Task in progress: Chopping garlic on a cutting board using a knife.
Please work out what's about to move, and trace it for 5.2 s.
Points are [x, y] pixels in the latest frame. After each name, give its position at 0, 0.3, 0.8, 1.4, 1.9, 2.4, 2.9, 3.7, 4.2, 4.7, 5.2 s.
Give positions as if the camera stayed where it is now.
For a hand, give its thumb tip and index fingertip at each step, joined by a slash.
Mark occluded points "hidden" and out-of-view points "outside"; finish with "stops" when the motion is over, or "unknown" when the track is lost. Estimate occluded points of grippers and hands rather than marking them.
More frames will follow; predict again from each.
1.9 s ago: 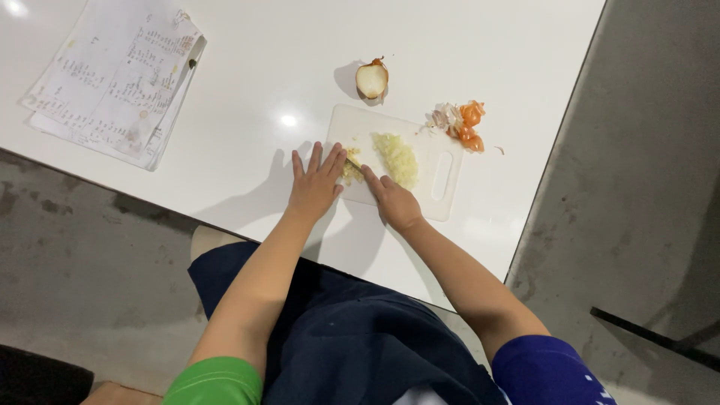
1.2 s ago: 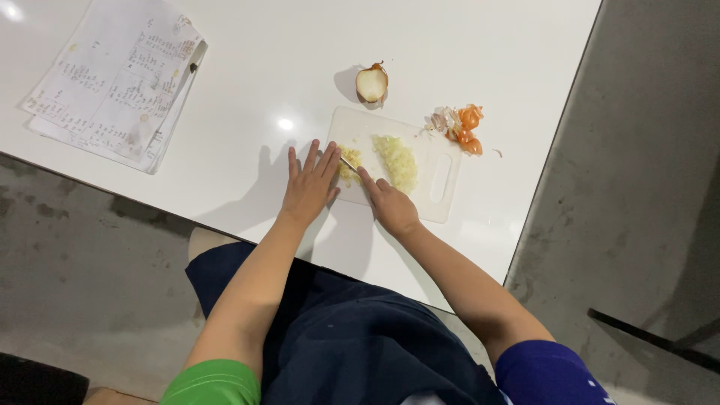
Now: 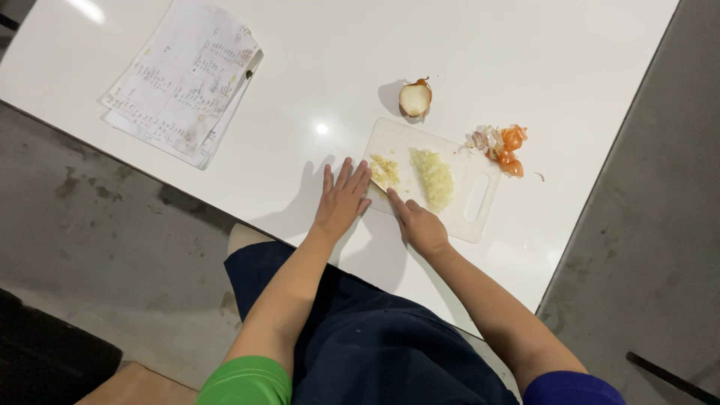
small kitchen knife: [385, 190] [384, 191] [384, 193] [383, 183] [387, 180] [388, 177] [390, 178] [396, 176] [393, 177] [388, 181] [387, 186]
left hand: [367, 202]/[367, 168] [367, 207]/[367, 173] [367, 205]/[366, 174] [363, 192]/[364, 160] [367, 189]/[368, 159] [366, 179]/[371, 153] [368, 177]/[374, 150] [372, 169]/[383, 146] [371, 171]/[383, 146] [361, 179]/[375, 152] [353, 181]/[372, 158]
right hand: [400, 216]/[390, 189] [399, 218]/[389, 189] [402, 218]/[389, 193] [406, 211]/[389, 183] [402, 206]/[393, 179] [405, 205]/[393, 176] [405, 206]/[395, 176] [403, 206]/[402, 177] [402, 207]/[400, 178] [401, 213]/[395, 182] [405, 221]/[395, 187]

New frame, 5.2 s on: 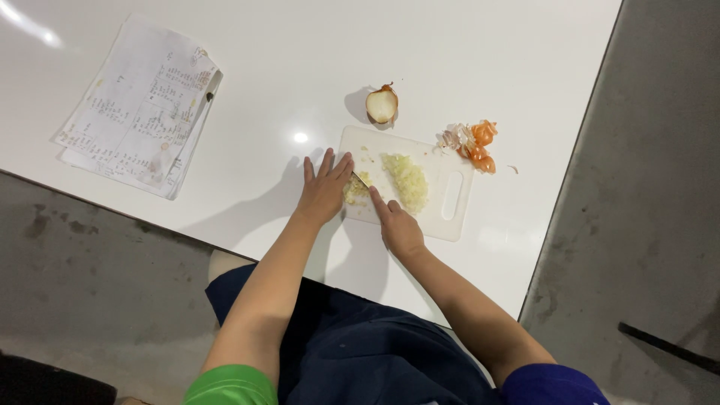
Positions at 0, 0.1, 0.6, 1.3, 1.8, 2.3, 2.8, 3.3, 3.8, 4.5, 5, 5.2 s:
small kitchen knife: [367, 187] [365, 185] [362, 189] [357, 189] [358, 194] [361, 184] [360, 181] [368, 178] [367, 152] [372, 149] [378, 181] [366, 189]
left hand: [332, 186]/[349, 161] [336, 188]/[348, 162] [330, 190]/[343, 163] [327, 197]/[338, 169] [329, 204]/[339, 172] [331, 196]/[341, 165] [327, 183]/[334, 153] [336, 191]/[335, 171] [343, 185]/[328, 157] [344, 174]/[335, 146] [333, 157]/[333, 128] [333, 163]/[336, 135]
right hand: [388, 220]/[374, 187] [386, 218]/[371, 185] [380, 220]/[369, 189] [384, 219]/[363, 190] [381, 223]/[364, 196] [381, 212]/[366, 187] [381, 208]/[368, 183] [388, 206]/[376, 178] [379, 189]/[374, 158] [382, 181]/[380, 153] [389, 215]/[387, 188] [383, 223]/[377, 194]

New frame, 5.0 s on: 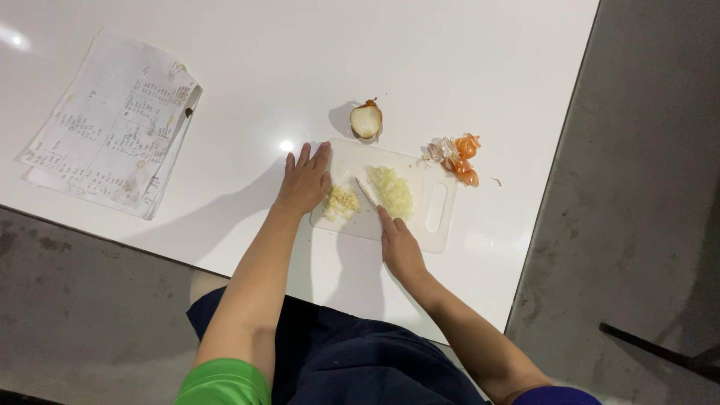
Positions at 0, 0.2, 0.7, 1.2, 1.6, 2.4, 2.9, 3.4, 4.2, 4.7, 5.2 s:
small kitchen knife: [372, 199] [361, 207] [364, 207] [359, 204] [359, 199] [355, 203] [368, 209] [354, 196] [360, 216] [350, 215] [348, 205]
left hand: [326, 174]/[325, 144] [326, 180]/[329, 152] [338, 188]/[340, 160] [332, 195]/[340, 168] [310, 191]/[310, 168] [315, 182]/[320, 158] [313, 182]/[328, 164] [319, 186]/[327, 180] [310, 215]/[312, 207] stops
right hand: [385, 234]/[381, 207] [379, 242]/[372, 213] [381, 241]/[375, 212] [375, 236]/[367, 207] [378, 228]/[369, 203] [373, 232]/[364, 206] [383, 247]/[378, 217] [372, 223]/[361, 200] [372, 227]/[373, 225] [362, 226]/[364, 221] [359, 219]/[362, 214]

